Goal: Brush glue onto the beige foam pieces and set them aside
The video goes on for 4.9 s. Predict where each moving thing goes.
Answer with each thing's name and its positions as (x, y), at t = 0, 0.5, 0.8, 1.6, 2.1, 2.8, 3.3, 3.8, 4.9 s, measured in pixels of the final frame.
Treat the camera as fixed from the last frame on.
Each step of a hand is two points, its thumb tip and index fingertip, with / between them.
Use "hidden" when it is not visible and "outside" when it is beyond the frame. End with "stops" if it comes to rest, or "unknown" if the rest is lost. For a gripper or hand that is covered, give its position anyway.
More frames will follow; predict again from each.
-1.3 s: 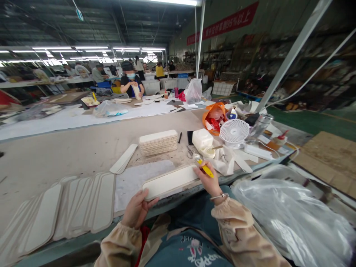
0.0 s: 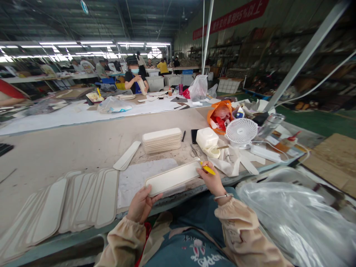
yellow glue brush: (207, 169) (209, 169) (206, 168) (201, 144) (185, 123) (204, 165) (171, 174) (189, 166) (232, 152)
cream foam piece with beige border: (174, 178) (175, 179) (174, 179) (167, 153) (162, 129) (162, 133) stops
left hand: (153, 186)/(155, 180) (149, 184)/(155, 178) (152, 186)/(155, 180) (148, 158)/(147, 157) (147, 132)/(145, 129) (157, 186)/(152, 172) (160, 191)/(154, 175) stops
right hand: (198, 169)/(203, 167) (199, 168)/(205, 167) (196, 171)/(203, 167) (192, 146)/(198, 143) (180, 125)/(182, 123) (199, 164)/(199, 164) (168, 171)/(166, 175) (186, 164)/(187, 169) (226, 148)/(225, 152)

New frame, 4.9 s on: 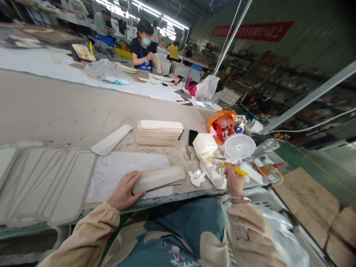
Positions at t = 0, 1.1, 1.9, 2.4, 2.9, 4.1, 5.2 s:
yellow glue brush: (233, 168) hidden (160, 181) (178, 179) (189, 177) stops

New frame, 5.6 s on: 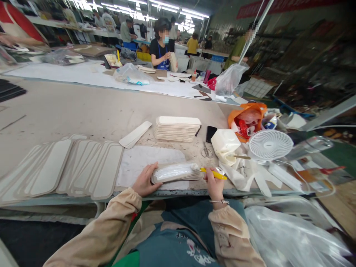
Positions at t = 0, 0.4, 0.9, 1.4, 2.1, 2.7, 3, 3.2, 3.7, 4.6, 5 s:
yellow glue brush: (210, 172) (212, 171) (199, 172) (216, 175) (209, 177) (176, 179) (200, 173) (209, 175) (181, 176) (187, 174) (196, 175)
right hand: (207, 168)/(205, 171) (209, 166)/(207, 169) (197, 169)/(194, 171) (213, 170)/(211, 173) (205, 173)/(202, 173) (175, 175)/(173, 178) (197, 170)/(195, 172) (204, 170)/(203, 173) (179, 173)/(177, 174) (184, 171)/(183, 171) (193, 172)/(191, 172)

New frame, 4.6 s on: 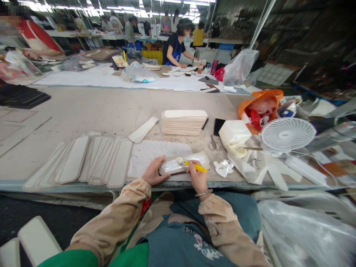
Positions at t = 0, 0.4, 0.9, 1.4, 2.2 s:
yellow glue brush: (193, 165) (202, 167) (202, 169) (203, 170) (210, 170)
right hand: (190, 162)/(189, 163) (199, 163)/(197, 164) (200, 165)/(198, 166) (201, 167)/(199, 167) (208, 165)/(205, 166)

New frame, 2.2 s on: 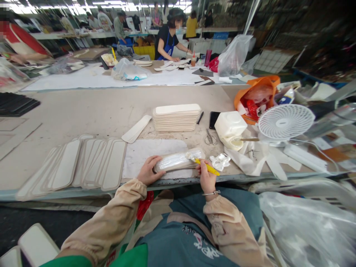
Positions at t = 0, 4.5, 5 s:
plain cream foam piece: hidden (166, 165) (179, 167)
left hand: (163, 172)/(162, 158) (174, 170)/(168, 158) unknown

